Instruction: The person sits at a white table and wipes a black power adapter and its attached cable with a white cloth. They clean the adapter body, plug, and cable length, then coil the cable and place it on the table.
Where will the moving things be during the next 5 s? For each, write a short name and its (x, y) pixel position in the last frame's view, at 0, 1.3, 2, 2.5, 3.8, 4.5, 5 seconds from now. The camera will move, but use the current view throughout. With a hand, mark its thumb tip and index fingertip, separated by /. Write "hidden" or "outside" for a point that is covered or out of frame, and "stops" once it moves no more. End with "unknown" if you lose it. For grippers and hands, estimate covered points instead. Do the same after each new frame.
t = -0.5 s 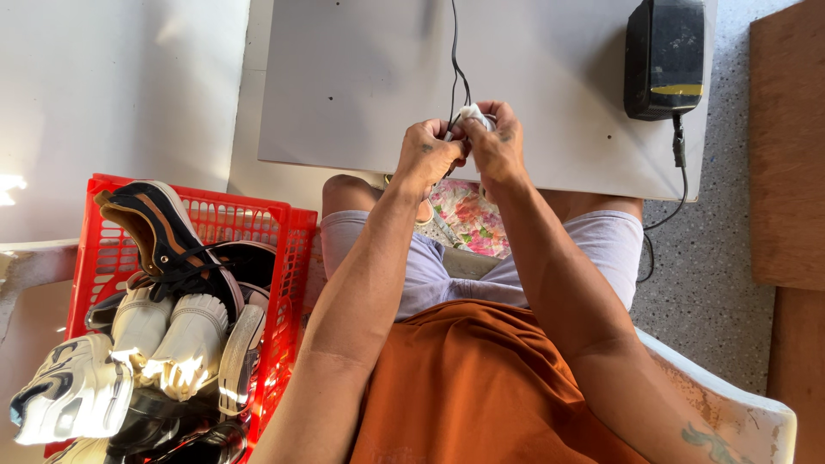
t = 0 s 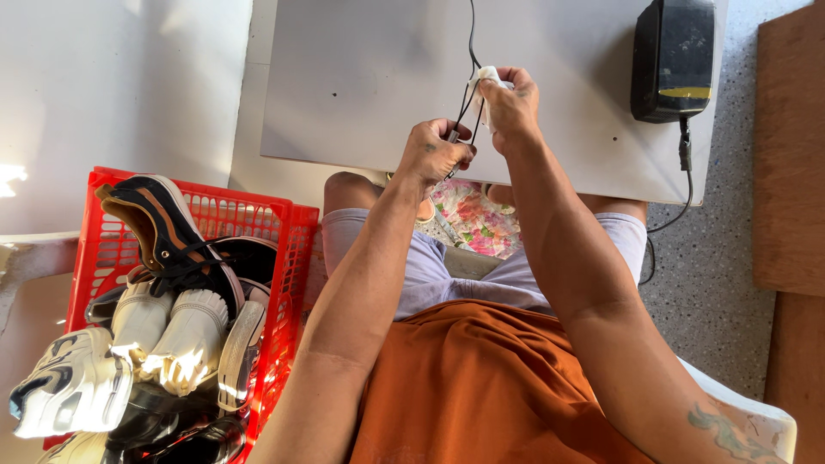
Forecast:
white cloth: (487, 82) (467, 100) (504, 125) (476, 108) (471, 105) (466, 118) (491, 89)
thin black cable: (465, 101) (468, 119) (472, 90) (477, 82) (473, 78) (469, 91) (486, 113)
left hand: (471, 152)/(469, 139) (472, 146)/(482, 164) (476, 106)/(478, 114) (473, 123)/(479, 140) (469, 128)/(479, 140) (468, 134)/(478, 143) (476, 158)/(481, 170)
right hand: (484, 76)/(492, 72) (470, 94)/(477, 83) (526, 103)/(517, 99) (479, 106)/(482, 104) (479, 100)/(481, 96) (471, 116)/(475, 111) (488, 87)/(494, 85)

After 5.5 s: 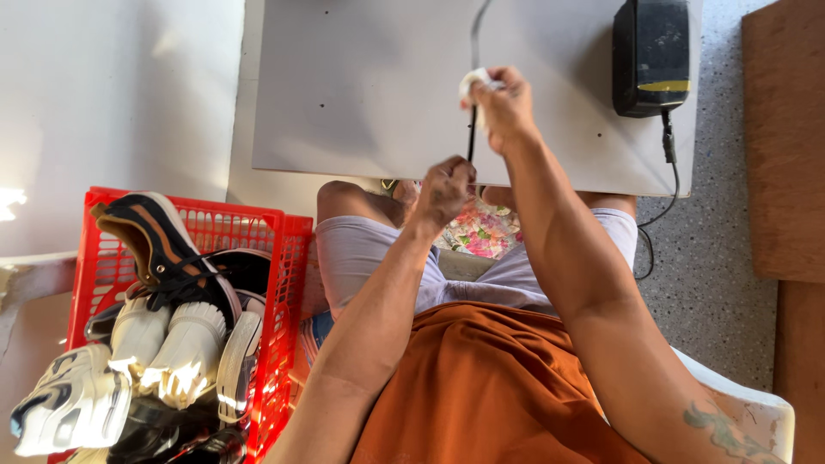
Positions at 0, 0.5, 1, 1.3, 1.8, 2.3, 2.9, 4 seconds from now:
white cloth: (476, 85) (471, 123) (462, 111) (471, 98) (458, 119) (452, 121) (460, 124) (461, 110)
thin black cable: (473, 113) (476, 94) (465, 83) (468, 112) (462, 90) (455, 93) (461, 96) (464, 80)
left hand: (465, 168)/(474, 183) (464, 134)/(471, 144) (462, 128)/(469, 139) (463, 147)/(471, 161) (457, 135)/(464, 148) (452, 136)/(458, 147) (457, 143)/(466, 160) (452, 152)/(462, 168)
right hand: (478, 80)/(481, 74) (470, 123)/(474, 115) (466, 110)/(471, 104) (470, 94)/(475, 89) (458, 117)/(463, 110) (457, 117)/(462, 112) (462, 124)/(466, 119) (459, 112)/(464, 106)

